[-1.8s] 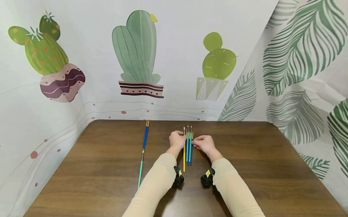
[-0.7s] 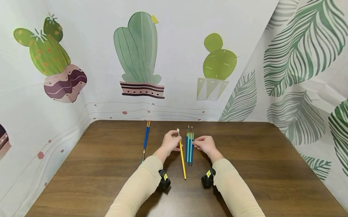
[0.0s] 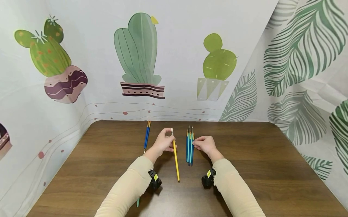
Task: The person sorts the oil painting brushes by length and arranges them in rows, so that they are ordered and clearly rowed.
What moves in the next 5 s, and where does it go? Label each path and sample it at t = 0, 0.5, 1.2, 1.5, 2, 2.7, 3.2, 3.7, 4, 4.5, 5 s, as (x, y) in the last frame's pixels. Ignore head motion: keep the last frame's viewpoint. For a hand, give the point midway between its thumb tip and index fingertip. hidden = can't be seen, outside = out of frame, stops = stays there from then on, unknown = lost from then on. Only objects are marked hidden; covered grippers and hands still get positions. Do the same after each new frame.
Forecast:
long yellow paintbrush: (176, 155) (169, 155) (154, 158) (148, 161) (138, 168) (137, 176) (138, 178) (138, 178) (138, 178) (136, 173) (136, 173)
left hand: (174, 134) (166, 132) (152, 135) (147, 137) (139, 143) (141, 153) (142, 154) (142, 155) (142, 153) (141, 150) (150, 144)

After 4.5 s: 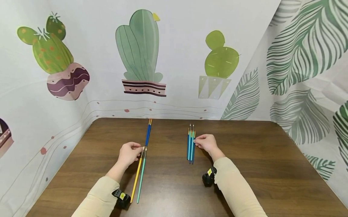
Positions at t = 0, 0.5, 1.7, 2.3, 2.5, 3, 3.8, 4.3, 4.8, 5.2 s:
left hand: (142, 147) (151, 142) (177, 138) (186, 136) (188, 135) (188, 136) (191, 140) (189, 138) (188, 137) (185, 134)

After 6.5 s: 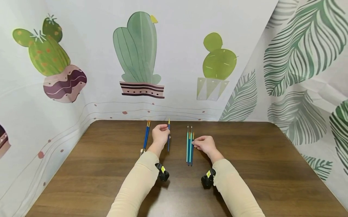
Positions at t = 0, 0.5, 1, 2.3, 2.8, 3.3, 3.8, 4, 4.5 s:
short blue paintbrush: (169, 135) (159, 133) (152, 132) (143, 134) stops
left hand: (169, 129) (159, 128) (151, 127) (143, 129) (144, 130) (147, 130) (146, 130) (146, 130) (150, 127)

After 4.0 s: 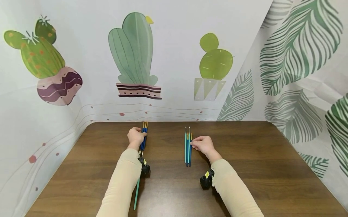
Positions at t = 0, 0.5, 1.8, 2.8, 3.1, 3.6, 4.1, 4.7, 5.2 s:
left hand: (143, 132) (147, 129) (179, 136) (188, 140) (189, 140) (188, 140) (187, 138) (185, 136) (182, 136)

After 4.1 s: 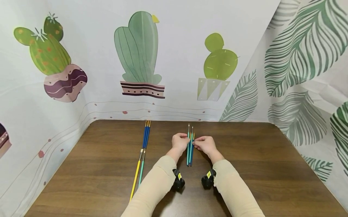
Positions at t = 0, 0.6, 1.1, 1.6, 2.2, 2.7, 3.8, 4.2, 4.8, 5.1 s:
long mint-green paintbrush: (188, 145) (186, 145) (183, 148) (178, 152) (167, 158) (154, 160) (129, 169) (130, 171) (133, 175) (135, 177)
left hand: (190, 138) (187, 136) (185, 136) (179, 136) (169, 141) (154, 142) (132, 151) (134, 153) (138, 157) (138, 159)

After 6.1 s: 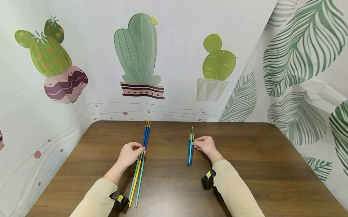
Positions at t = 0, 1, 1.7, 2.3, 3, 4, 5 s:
left hand: (144, 148) (167, 142) (178, 142) (187, 140) (190, 143) (192, 144) (188, 143)

